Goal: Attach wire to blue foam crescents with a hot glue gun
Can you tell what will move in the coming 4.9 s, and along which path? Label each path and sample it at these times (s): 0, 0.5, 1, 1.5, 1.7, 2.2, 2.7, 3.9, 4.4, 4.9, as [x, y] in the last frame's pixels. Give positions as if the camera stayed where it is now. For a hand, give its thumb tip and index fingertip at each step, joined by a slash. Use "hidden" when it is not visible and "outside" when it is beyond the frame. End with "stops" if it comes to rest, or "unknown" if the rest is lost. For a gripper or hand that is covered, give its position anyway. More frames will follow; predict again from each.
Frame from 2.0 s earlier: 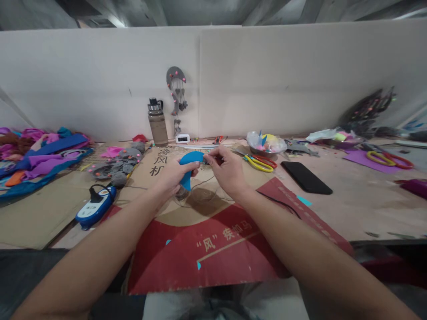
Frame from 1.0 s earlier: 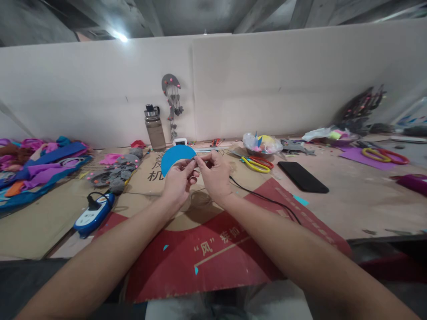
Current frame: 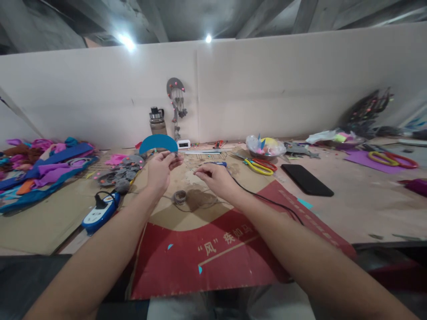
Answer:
blue foam crescent: [159, 141] [157, 138] [165, 142] [170, 142] [167, 143] [165, 141] [167, 141] [162, 140] [176, 143] [181, 144]
blue hot glue gun: [221, 164] [221, 164] [218, 168] [224, 138] [220, 140] [209, 149] [206, 151] [211, 150] [213, 168] [229, 167]
thin gray wire: [189, 166] [190, 171] [200, 173] [197, 171] [189, 175] [189, 177] [190, 178] [189, 176] [190, 179] [198, 163]
left hand: [177, 153]/[175, 154] [176, 151]/[172, 151] [182, 153]/[180, 155] [185, 158]/[185, 160] [182, 157]/[181, 159] [181, 157]/[179, 159] [182, 158]/[181, 159] [179, 155]/[177, 157] [188, 160]/[187, 160] [195, 162]/[192, 165]
right hand: [196, 173]/[194, 176] [196, 180]/[197, 185] [221, 164]/[228, 170] [224, 156]/[227, 152] [216, 153]/[216, 151] [207, 164]/[205, 152] [205, 166]/[203, 153] [209, 163]/[210, 150] [211, 163]/[217, 161] [200, 162]/[203, 165]

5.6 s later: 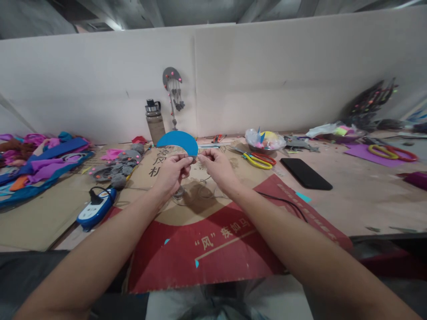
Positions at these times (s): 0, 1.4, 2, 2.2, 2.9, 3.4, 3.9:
blue foam crescent: [179, 138] [202, 136] [207, 141] [207, 142] [189, 134] [186, 135] [183, 138]
blue hot glue gun: hidden hidden hidden hidden [217, 165] [240, 124] [207, 143]
thin gray wire: [199, 159] [197, 174] [198, 174] [198, 173] [194, 175] stops
left hand: [195, 158]/[190, 161] [197, 159]/[196, 158] [194, 158]/[194, 158] [196, 157]/[195, 159] [181, 151]/[181, 153] [178, 151]/[178, 153] [178, 153]/[179, 156]
right hand: [198, 155]/[202, 159] [197, 158]/[196, 160] [199, 157]/[201, 163] [199, 157]/[200, 163] [221, 172]/[224, 171] [232, 147]/[234, 137] [206, 158]/[204, 151]

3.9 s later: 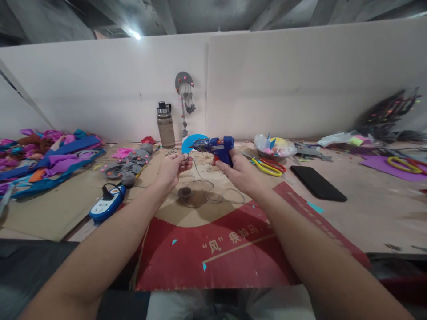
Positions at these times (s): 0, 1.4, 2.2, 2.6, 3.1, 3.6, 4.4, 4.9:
blue foam crescent: [194, 140] [195, 140] [204, 140] [211, 147] [215, 145] [218, 143] [220, 169] [191, 154]
blue hot glue gun: [220, 146] [218, 150] [234, 161] [243, 167] stops
thin gray wire: [200, 177] [200, 177] [202, 177] [201, 176] [211, 175] [217, 180] [207, 186] [213, 184]
left hand: [188, 154]/[189, 158] [191, 153]/[189, 157] [194, 153]/[194, 156] [198, 159]/[200, 159] [206, 158]/[205, 162] [207, 159]/[207, 162] [205, 172]/[202, 178] [210, 168]/[209, 170]

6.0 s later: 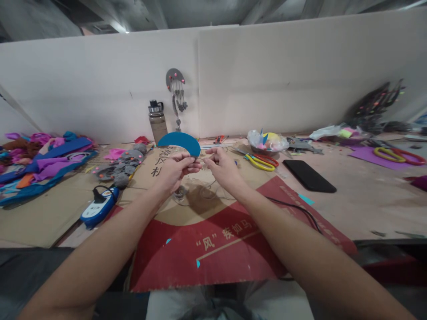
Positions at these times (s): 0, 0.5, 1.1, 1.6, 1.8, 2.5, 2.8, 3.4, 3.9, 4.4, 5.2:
blue foam crescent: [180, 140] [173, 137] [168, 134] [167, 136] [168, 137] [166, 137] [168, 137] stops
blue hot glue gun: [235, 164] [235, 164] [225, 165] [224, 165] [226, 161] [206, 149] [204, 151] [205, 153] [206, 152] [204, 153] hidden
thin gray wire: [204, 164] [197, 161] [200, 174] [198, 175] [199, 174] [191, 176] stops
left hand: [197, 158]/[195, 159] [189, 154]/[188, 155] [185, 151]/[184, 154] [184, 152]/[183, 155] [184, 152]/[183, 155] [181, 153]/[180, 158] [182, 154]/[182, 158] [183, 155]/[183, 159] [181, 153]/[180, 156] [183, 156]/[183, 159] [183, 151]/[183, 155]
right hand: [205, 157]/[206, 154] [204, 166]/[201, 165] [224, 163]/[232, 165] [226, 171]/[230, 172] [226, 167]/[230, 167] [206, 163]/[206, 161] [205, 165]/[206, 164] [204, 165]/[205, 164] [206, 165]/[208, 164] [203, 166]/[204, 165] unknown

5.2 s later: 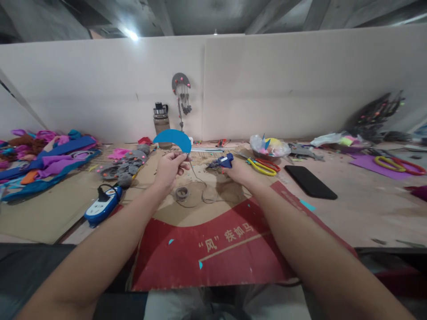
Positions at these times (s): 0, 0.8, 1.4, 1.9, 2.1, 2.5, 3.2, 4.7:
blue foam crescent: [174, 136] [188, 138] [192, 138] [199, 156] [210, 148] [215, 148] [203, 138] [194, 141]
blue hot glue gun: hidden [237, 167] [237, 167] [237, 167] [237, 167] [237, 167] [237, 167] [237, 136]
thin gray wire: [196, 177] [213, 183] [213, 183] [212, 185] [212, 185] [210, 186] [202, 167] [196, 178]
left hand: [188, 153]/[187, 156] [198, 158]/[198, 163] [204, 160]/[202, 164] [205, 165]/[200, 166] [205, 163]/[205, 164] [203, 161]/[202, 163] [190, 154]/[190, 155] [184, 152]/[184, 155]

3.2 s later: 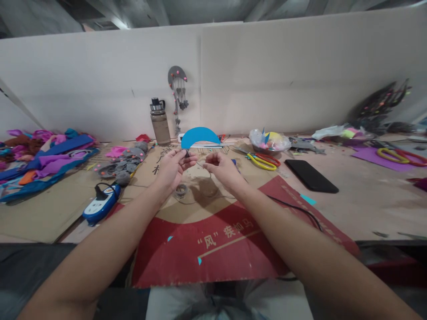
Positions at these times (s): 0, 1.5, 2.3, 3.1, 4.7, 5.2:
blue foam crescent: [200, 134] [191, 137] [192, 138] [188, 137] [194, 138] [203, 144]
blue hot glue gun: [234, 162] [235, 130] [208, 149] [209, 149] [230, 152] [237, 165]
thin gray wire: [199, 164] [194, 175] stops
right hand: [203, 162]/[207, 161] [225, 147]/[227, 139] [204, 162]/[205, 156] [206, 161]/[207, 157] [225, 160]/[229, 160] [195, 159]/[197, 154]

